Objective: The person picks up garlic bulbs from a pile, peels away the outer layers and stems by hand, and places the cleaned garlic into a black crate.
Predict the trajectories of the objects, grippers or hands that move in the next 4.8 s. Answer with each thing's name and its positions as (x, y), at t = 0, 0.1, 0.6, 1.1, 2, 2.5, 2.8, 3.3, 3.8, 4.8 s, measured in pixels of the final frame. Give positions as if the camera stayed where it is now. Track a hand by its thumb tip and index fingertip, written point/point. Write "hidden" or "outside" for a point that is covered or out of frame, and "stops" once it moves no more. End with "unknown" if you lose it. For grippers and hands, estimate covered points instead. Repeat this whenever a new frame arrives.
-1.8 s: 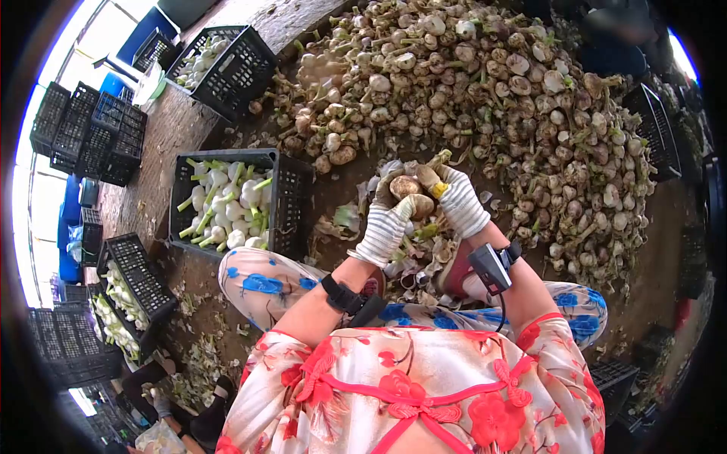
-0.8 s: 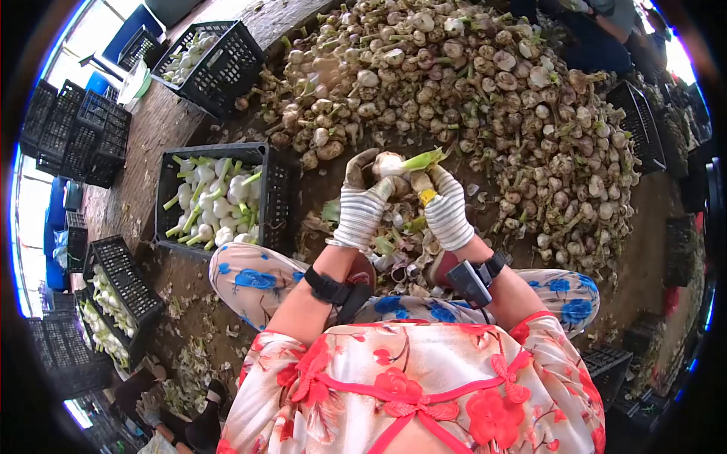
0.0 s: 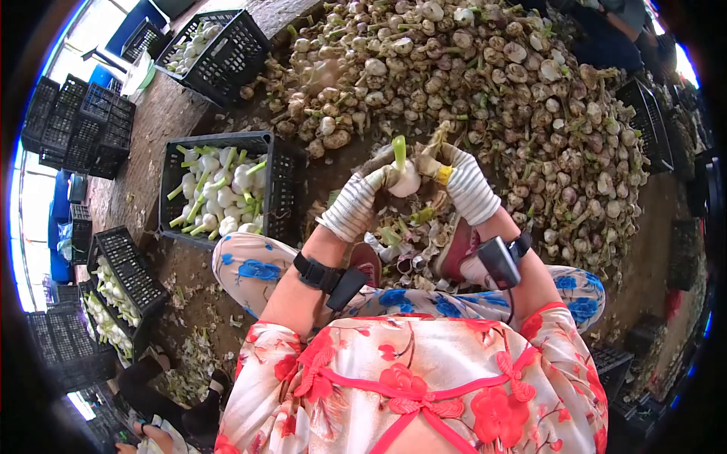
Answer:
garlic bulb with green stem: (403, 179) (403, 179) (398, 178) (391, 171) (398, 183) (373, 168) (384, 177) (383, 177) (365, 166) hidden
left hand: (393, 167)/(404, 152) (392, 168)/(405, 154) (388, 166)/(401, 154) (394, 161)/(396, 151) (403, 170)/(404, 163) (353, 143)/(374, 141) (373, 146)/(384, 142) (379, 150)/(384, 145) (336, 139)/(361, 137) (388, 142)/(382, 136)
right hand: (425, 159)/(418, 151) (427, 156)/(419, 152) (425, 163)/(415, 162) (413, 188)/(419, 176) (420, 185)/(423, 176) (422, 191)/(422, 184) (398, 172)/(406, 183) (399, 175)/(398, 178) (415, 202)/(414, 197) (497, 176)/(491, 174)

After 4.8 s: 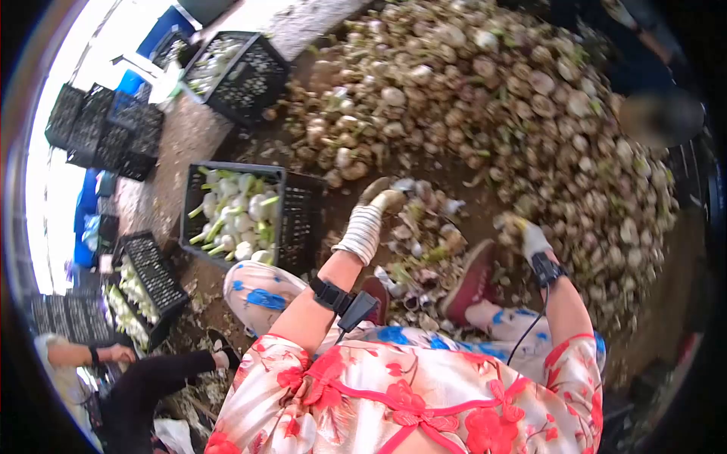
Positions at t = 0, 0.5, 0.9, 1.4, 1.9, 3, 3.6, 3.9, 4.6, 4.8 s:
garlic bulb with green stem: (508, 230) (423, 233) (408, 233) (400, 218) (407, 230) (372, 222) (250, 204) hidden hidden hidden
left hand: (391, 194)/(388, 183) (418, 235)/(424, 209) (417, 242)/(416, 209) (397, 218)/(403, 203) (388, 242)/(402, 213) (350, 202)/(367, 202) (235, 202)/(252, 193) (279, 197)/(289, 198) (408, 230)/(422, 214) (403, 225)/(424, 222)
right hand: (514, 220)/(509, 216) (448, 215)/(440, 212) (438, 227)/(434, 218) (433, 224)/(430, 214) (439, 201)/(440, 198) (415, 261)/(423, 235) (462, 239)/(463, 231) (502, 247)/(504, 235) (438, 225)/(432, 222) (438, 235)/(431, 230)

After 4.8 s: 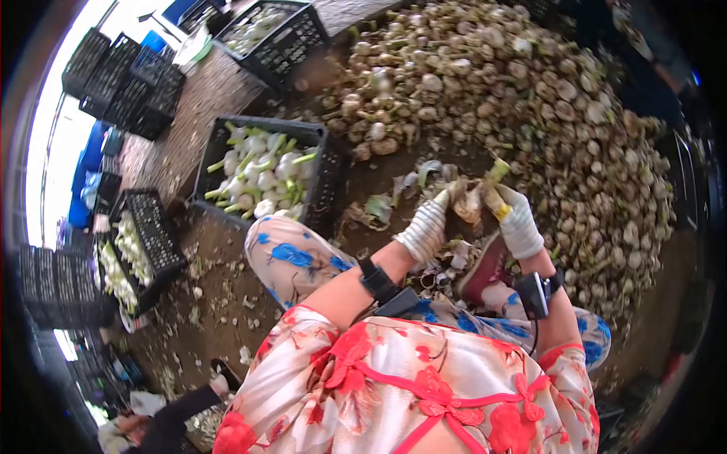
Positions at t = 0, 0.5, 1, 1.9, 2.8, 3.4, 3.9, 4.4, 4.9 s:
garlic bulb with green stem: (469, 202) (450, 188) (448, 178) (442, 183) (454, 189) (426, 185) (405, 183) hidden hidden
left hand: (452, 184)/(469, 186) (458, 195)/(456, 171) (455, 184)/(445, 160) (434, 175)/(440, 171) (437, 174)/(437, 166) (410, 148)/(422, 148) (378, 156)/(381, 155) (389, 125)/(391, 124) (430, 172)/(427, 161)
right hand: (487, 192)/(477, 191) (474, 185)/(466, 183) (476, 186)/(469, 182) (477, 188)/(472, 185) (463, 195)/(472, 185) (438, 214)/(441, 204) (478, 233)/(480, 228) (504, 231)/(509, 233) (560, 247)/(568, 240)

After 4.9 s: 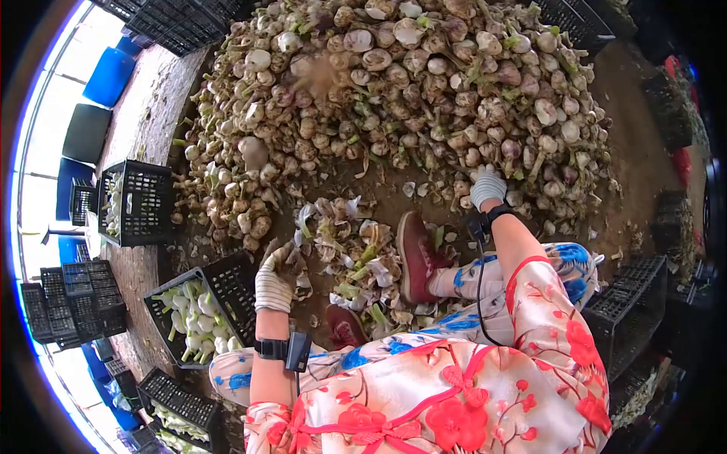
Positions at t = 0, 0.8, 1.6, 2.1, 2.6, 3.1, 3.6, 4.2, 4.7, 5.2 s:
garlic bulb with green stem: hidden (320, 247) (304, 278) (285, 265) (301, 261) (292, 274) (268, 265) (288, 259) hidden hidden
small white garlic piece: hidden hidden hidden hidden hidden hidden (249, 229) (326, 186) hidden hidden
left hand: (279, 253)/(275, 239) (295, 259)/(299, 224) (262, 288)/(301, 256) (290, 281)/(267, 248) (306, 266)/(290, 245) (281, 269)/(275, 256) (241, 265)/(263, 252) (262, 259)/(276, 250) (189, 315)/(206, 304) (291, 251)/(291, 243)
right hand: (478, 186)/(483, 171) (323, 225)/(324, 227) (319, 248)/(316, 238) (316, 241)/(313, 234) (327, 261)/(324, 247) (316, 258)/(315, 257) (331, 243)/(312, 228) (327, 208)/(318, 197) (397, 191)/(398, 178) (423, 154)/(427, 144)

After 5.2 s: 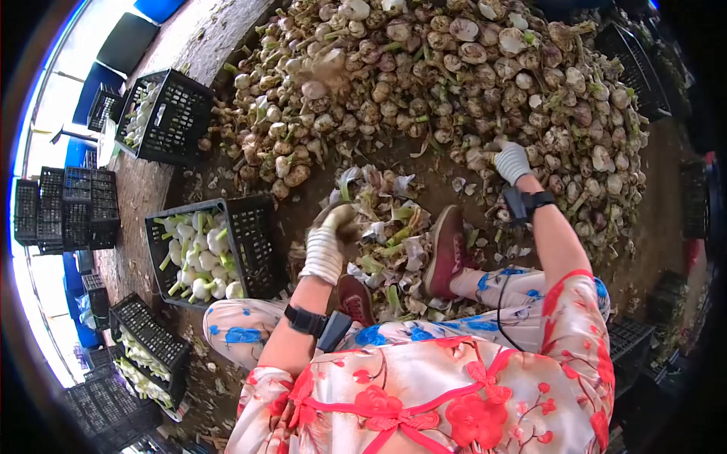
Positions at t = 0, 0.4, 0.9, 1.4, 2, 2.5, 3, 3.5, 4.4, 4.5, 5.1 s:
garlic bulb with green stem: hidden (367, 212) (367, 246) (341, 238) (337, 235) (320, 236) (241, 238) hidden hidden hidden hidden
large garlic bulb with thick stem: hidden hidden hidden hidden hidden hidden hidden hidden (278, 209) (290, 208) (388, 251)
left hand: (346, 209)/(345, 200) (378, 226)/(358, 191) (347, 242)/(378, 227) (315, 219)/(353, 216) (323, 245)/(332, 211) (299, 225)/(310, 213) (219, 237)/(233, 227) (271, 220)/(269, 217) (270, 209)/(269, 202) (276, 215)/(274, 198) (348, 240)/(376, 218)
right hand: (489, 156)/(494, 148) (385, 194)/(379, 182) (384, 232)/(377, 222) (379, 236)/(370, 223) (379, 240)/(372, 227) (391, 205)/(386, 198) (411, 247)/(415, 233) (332, 208)/(332, 195) (298, 205)/(298, 185) (309, 187)/(311, 178) (399, 233)/(396, 221)

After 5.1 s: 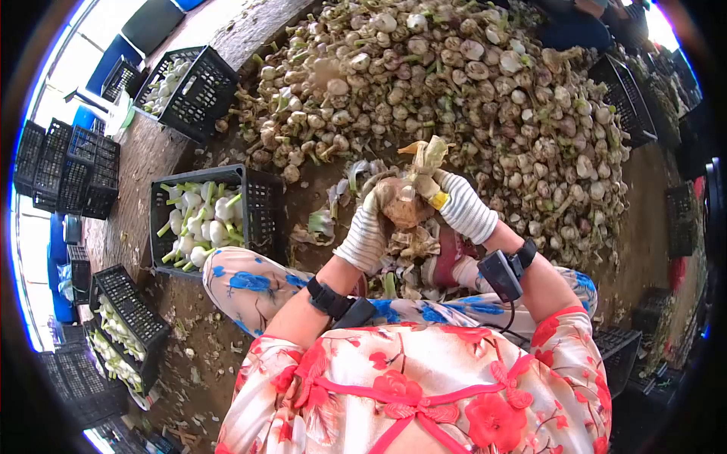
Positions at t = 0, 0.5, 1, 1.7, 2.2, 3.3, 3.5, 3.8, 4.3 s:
large garlic bulb with thick stem: (406, 202) (406, 205) (377, 189) (379, 194) (376, 194) (356, 187) (343, 179) (359, 185) (335, 185)
left hand: (375, 185)/(397, 176) (373, 178)/(397, 174) (386, 195)/(376, 165) (380, 193)/(376, 167) (374, 180)/(372, 174) (345, 167)/(342, 159) (313, 160)/(319, 152) (334, 159)/(336, 154) (291, 147)/(316, 147)
right hand: (417, 184)/(413, 180) (423, 183)/(414, 180) (414, 180)/(411, 171) (413, 180)/(407, 173) (405, 183)/(399, 181) (385, 187)/(388, 182) (402, 212)/(405, 196) (380, 190)/(385, 168) (402, 228)/(405, 215)

